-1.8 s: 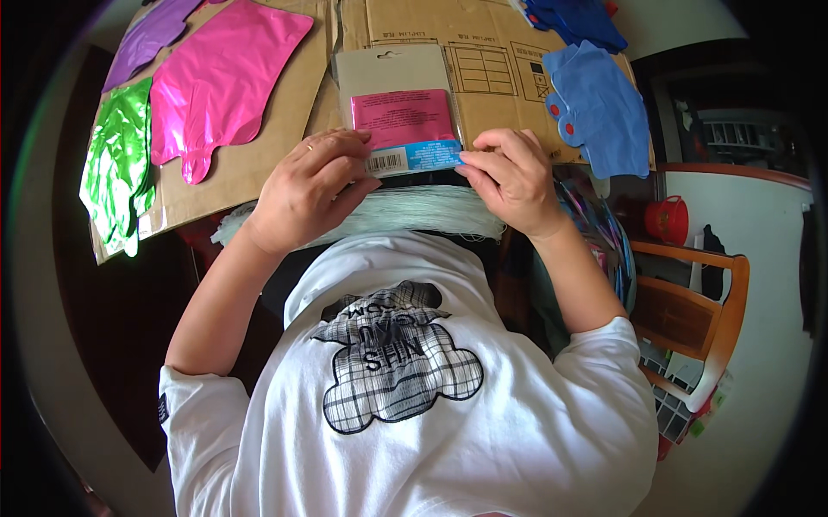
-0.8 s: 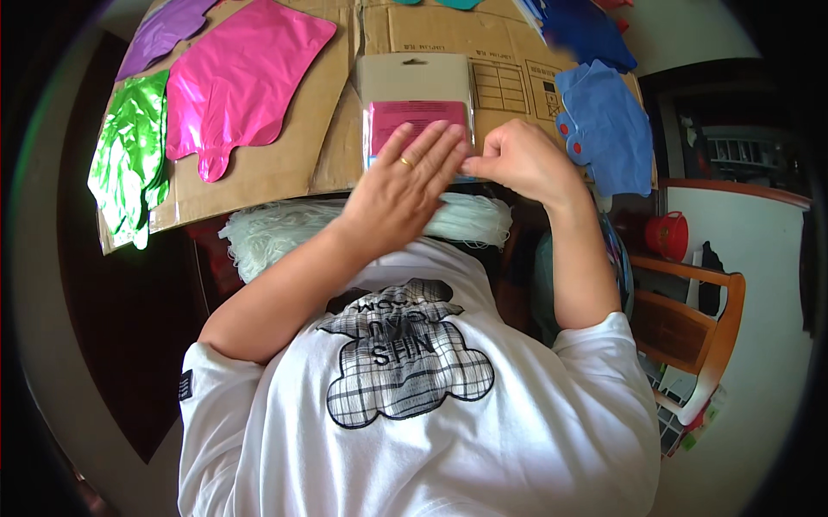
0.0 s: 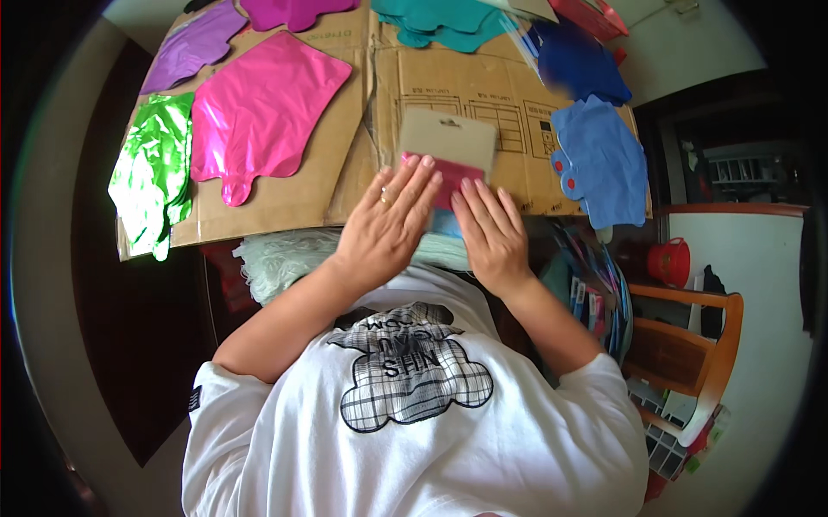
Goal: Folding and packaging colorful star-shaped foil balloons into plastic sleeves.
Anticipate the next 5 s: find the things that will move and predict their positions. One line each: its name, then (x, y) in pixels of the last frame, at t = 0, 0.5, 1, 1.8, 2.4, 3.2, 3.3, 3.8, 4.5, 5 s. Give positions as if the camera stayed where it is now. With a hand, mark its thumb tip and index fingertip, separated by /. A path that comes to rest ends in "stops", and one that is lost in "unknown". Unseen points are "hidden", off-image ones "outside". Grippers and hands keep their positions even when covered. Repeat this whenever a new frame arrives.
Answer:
clear plastic sleeve with folded pink balloons and card: (444, 171) (593, 305) hidden hidden hidden hidden hidden hidden hidden hidden
pink star foil balloon: (264, 110) (264, 110) (266, 107) (264, 98) (385, 68) (450, 117) (452, 122) (446, 116) (433, 85) (433, 85)
green star foil balloon: (154, 168) (154, 168) (154, 168) (154, 168) (154, 168) (154, 168) (154, 168) (155, 168) (126, 178) (168, 83)
left hand: (415, 226)/(436, 176) (298, 201)/(307, 181) (246, 160)/(243, 150) (213, 102)/(221, 104) (393, 132)/(390, 122) (383, 164)/(392, 143) (302, 151)/(310, 134) (170, 158)/(158, 158) (89, 190)/(96, 181) (185, 124)/(179, 123)
right hand: (469, 226)/(463, 196) (611, 323)/(614, 323) (604, 307)/(609, 307) (302, 132)/(294, 111) (474, 19)/(424, 50) (500, 95)/(499, 70) (506, 92)/(513, 61) (463, 126)/(462, 94) (189, 155)/(181, 150) outside/(201, 38)

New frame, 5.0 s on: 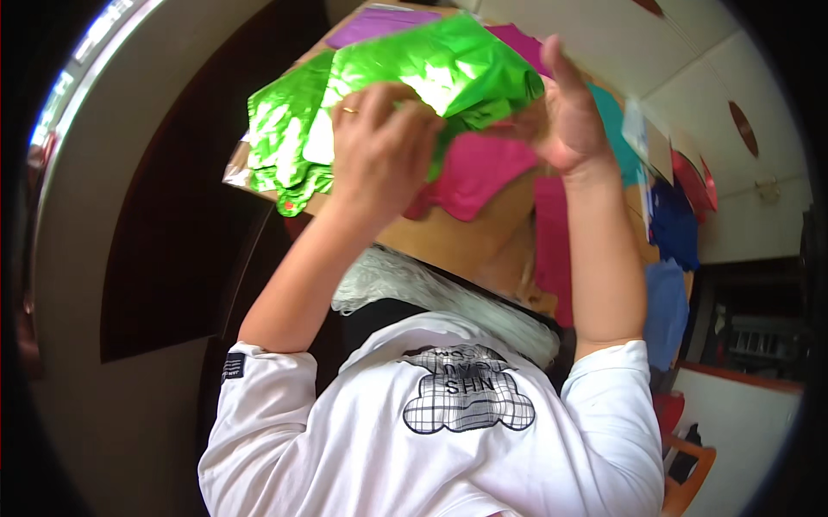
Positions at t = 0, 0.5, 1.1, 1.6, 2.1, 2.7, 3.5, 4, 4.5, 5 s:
green star foil balloon: (433, 75) (607, 208) (608, 249) (597, 235) (582, 230) (577, 222) (568, 209) stops
green star foil balloon: hidden hidden (574, 225) (299, 100) (330, 115) (359, 74) stops
light purple star foil balloon: (382, 25) (382, 25) (382, 25) (382, 25) (382, 25) (390, 38) (399, 36) outside (597, 261) (581, 231)
left hand: (432, 127)/(430, 122) (553, 187)/(561, 183) (553, 178)/(550, 168) (259, 96)/(263, 101) (287, 123)/(265, 99) (334, 67)/(323, 53) (372, 58)/(367, 51) (380, 62)/(373, 52) (370, 54)/(360, 44) (376, 59)/(362, 48)
right hand: (529, 55)/(482, 65) (661, 209)/(658, 183) (652, 239)/(652, 223) (590, 244)/(603, 243) (566, 240)/(583, 228) (387, 52)/(402, 45) (432, 7)/(435, 8) outside (585, 260)/(588, 262) (560, 263)/(574, 259)

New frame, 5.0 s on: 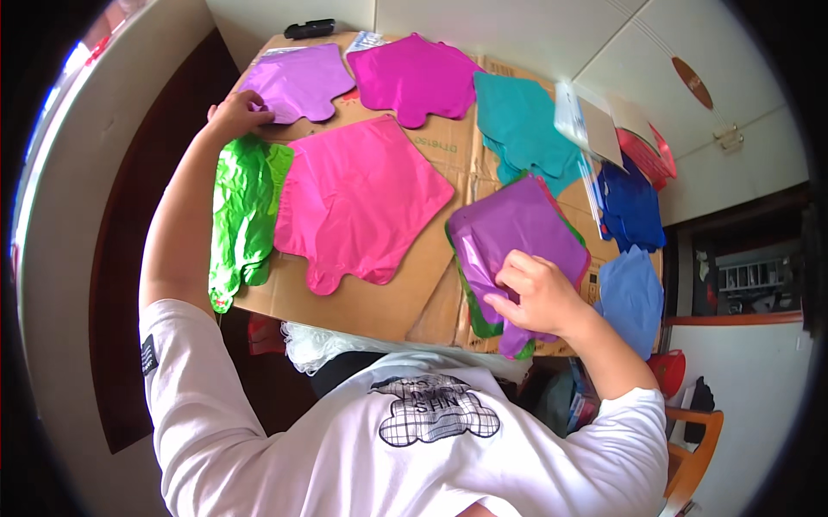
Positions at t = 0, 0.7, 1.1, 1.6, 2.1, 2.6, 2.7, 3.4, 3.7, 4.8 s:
light purple star foil balloon: (517, 248) (480, 272) (480, 272) (480, 272) (480, 272) (480, 272) (480, 272) (480, 272) (480, 272) hidden
magenta star foil balloon: (415, 78) (407, 74) (410, 70) (509, 32) (565, 255) (545, 262) stops
teal star foil balloon: (524, 123) (524, 123) (524, 123) (524, 123) (524, 123) (524, 123) (519, 115) (528, 114) (633, 109) (501, 273)
left hand: (273, 116)/(259, 106) (314, 89)/(308, 83) (356, 88)/(354, 79) (376, 101)/(369, 84) (369, 96)/(368, 65) (389, 81)/(386, 64) (415, 84)/(413, 68) (487, 114)/(478, 109) (493, 129)/(478, 112) (541, 226)/(547, 213)
right hand: (494, 296)/(510, 288) (376, 87)/(397, 89) (385, 85)/(395, 87) (567, 35)/(554, 27) (532, 289)/(536, 286) (520, 140)/(534, 150) (507, 118)/(525, 124) (568, 91)/(565, 90) (671, 120)/(656, 105) (635, 237)/(635, 237)

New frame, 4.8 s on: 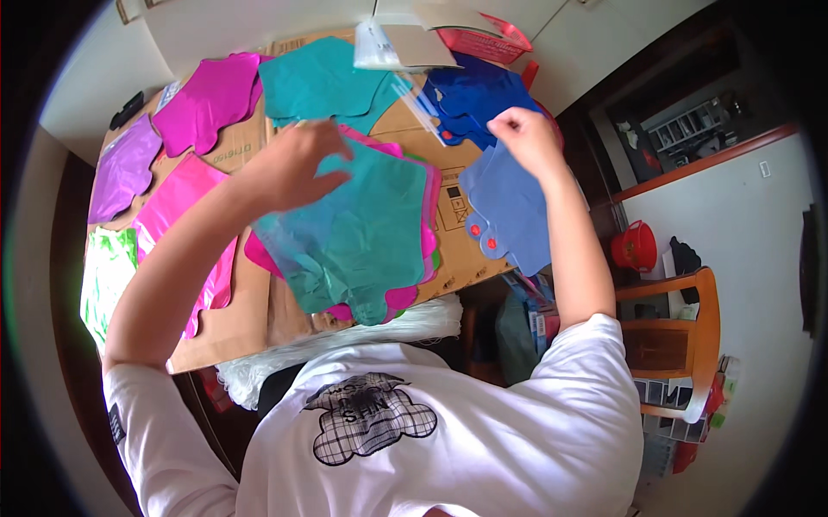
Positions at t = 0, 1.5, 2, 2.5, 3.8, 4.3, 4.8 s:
dark blue star foil balloon: (479, 97) (440, 12) (457, 108) (385, 69) (321, 207) (302, 195) (302, 195)
dark blue star foil balloon: hidden hidden hidden (499, 72) (494, 104) stops
left hand: (345, 171)/(349, 156) (448, 15)/(447, 8) (447, 133)/(435, 127) (321, 60)/(337, 61) (409, 221)/(387, 213) (526, 220)/(521, 210) (526, 198)/(517, 194)
right hand: (488, 126)/(492, 126) (496, 115)/(511, 93) (467, 113)/(466, 117) (528, 75)/(514, 80) (555, 123)/(557, 128) (574, 177)/(572, 183) (551, 232)/(561, 220)

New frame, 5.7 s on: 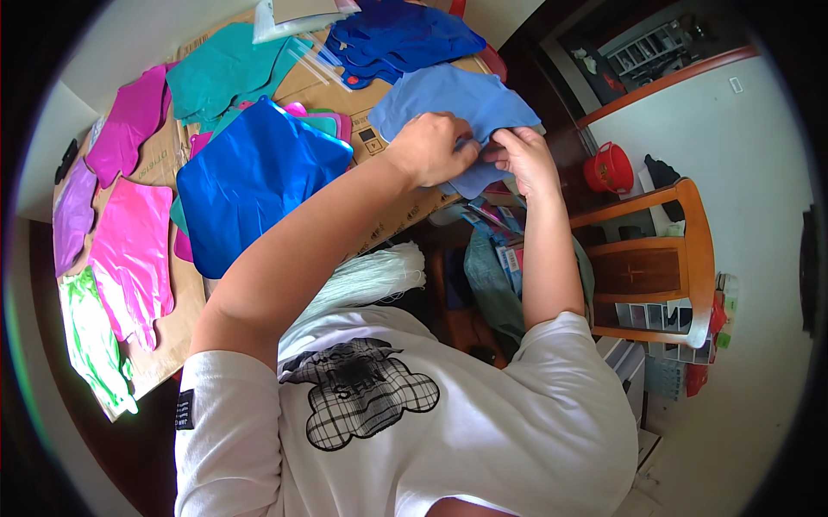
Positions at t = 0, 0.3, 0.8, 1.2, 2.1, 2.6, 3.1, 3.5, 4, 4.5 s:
magenta star foil balloon: (182, 246) (182, 246) (182, 246) (182, 246) (182, 246) (182, 246) (182, 246) (182, 246) (182, 246) (217, 290)
teal star foil balloon: (321, 124) (321, 124) (321, 124) (321, 124) (321, 124) (321, 124) (208, 232) (217, 246) (217, 250) (224, 257)
dark blue star foil balloon: (256, 178) (256, 178) (256, 178) (256, 178) (256, 178) (256, 178) (240, 190) (246, 203) (255, 212) (258, 220)
light blue star foil balloon: (455, 116) (457, 117) (453, 116) (454, 112) (153, 281) (215, 254) (201, 317) (205, 316) (206, 303) (222, 295)
left hand: (479, 152)/(465, 138) (470, 147)/(461, 146) (468, 133)/(455, 132) (454, 105)/(444, 112) (287, 210)/(278, 206) (255, 319)/(280, 320) (297, 269)/(347, 254) (309, 269)/(348, 261) (334, 278)/(361, 276) (346, 277)/(368, 277)
right hand: (497, 128)/(488, 131) (513, 120)/(503, 133) (493, 142)/(495, 155) (484, 141)/(505, 120) (408, 114)/(426, 95) (306, 141)/(296, 97) (278, 150)/(268, 106) (288, 147)/(291, 101) (299, 145)/(296, 119) (191, 190)/(218, 114)

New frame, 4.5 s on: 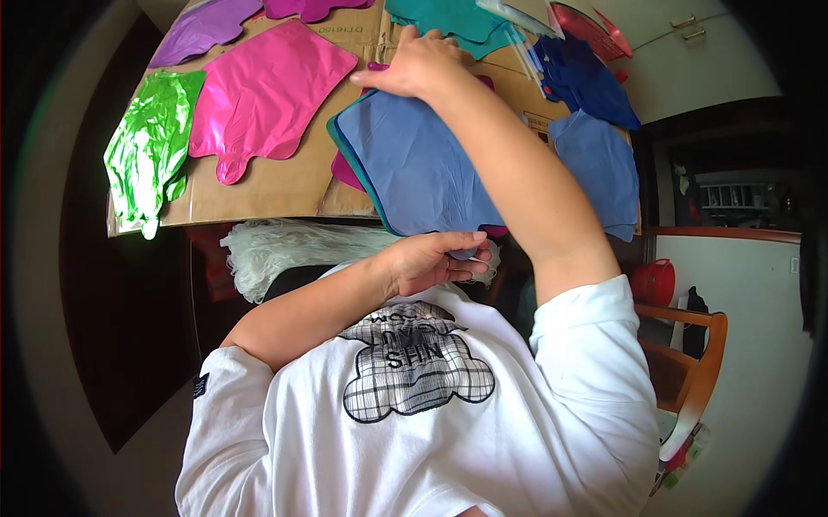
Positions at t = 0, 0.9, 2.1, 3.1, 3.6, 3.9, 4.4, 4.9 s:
green star foil balloon: hidden (365, 158) (354, 117) (387, 202) (388, 209) hidden hidden hidden
magenta star foil balloon: (347, 171) (361, 150) (366, 139) (374, 145) (374, 139) (379, 148) (376, 141) (372, 140)
teal star foil balloon: (347, 153) (364, 136) (364, 131) (391, 172) (385, 167) (388, 164) (386, 159) (382, 155)
dark blue star foil balloon: (352, 150) hidden (361, 125) (375, 119) (366, 112) (371, 110) (372, 105) (386, 171)
light blue star foil balloon: (427, 165) (436, 158) (452, 145) (473, 141) stops
left hand: (477, 233)/(487, 244) (473, 230)/(486, 242) (432, 195)/(473, 230) (465, 205)/(489, 226) (468, 196)/(490, 219) (475, 204)/(489, 221) (466, 193)/(489, 219) (456, 188)/(488, 221)
right hand: (369, 75)/(428, 35) (429, 57)/(454, 32) (475, 236)/(477, 228) (515, 224)/(515, 213) (508, 238)/(510, 232) (481, 255)/(480, 246) (494, 236)/(495, 207) (497, 226)/(493, 213)

